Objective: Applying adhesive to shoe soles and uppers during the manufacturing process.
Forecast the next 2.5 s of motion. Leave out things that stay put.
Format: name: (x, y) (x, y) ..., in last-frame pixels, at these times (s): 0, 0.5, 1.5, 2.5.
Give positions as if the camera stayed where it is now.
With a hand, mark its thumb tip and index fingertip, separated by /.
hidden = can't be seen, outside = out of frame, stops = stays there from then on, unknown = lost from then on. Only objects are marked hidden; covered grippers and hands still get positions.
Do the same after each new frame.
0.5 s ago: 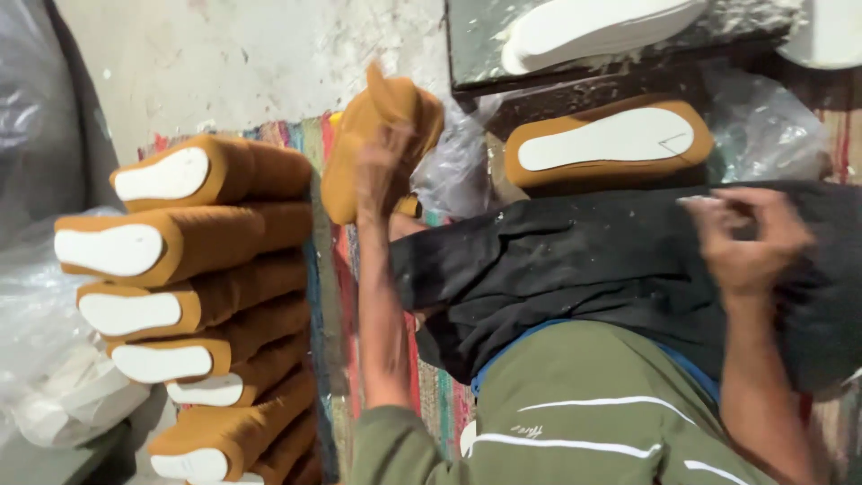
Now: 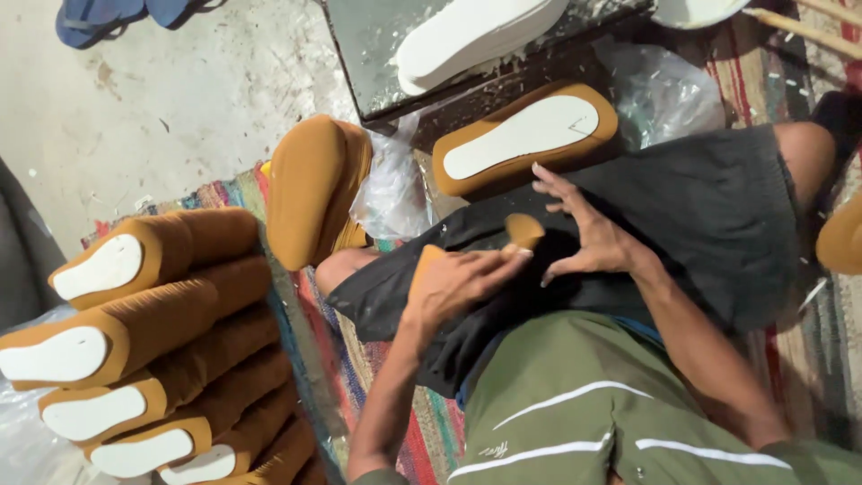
tan fabric shoe upper: (482, 251) (546, 140) (519, 130) (531, 153)
left hand: (491, 272)/(525, 245) (442, 196)/(439, 176) (436, 158)/(428, 155) (428, 97)/(421, 75)
right hand: (547, 266)/(541, 177) (608, 130)/(611, 111) (576, 119)/(591, 104) outside

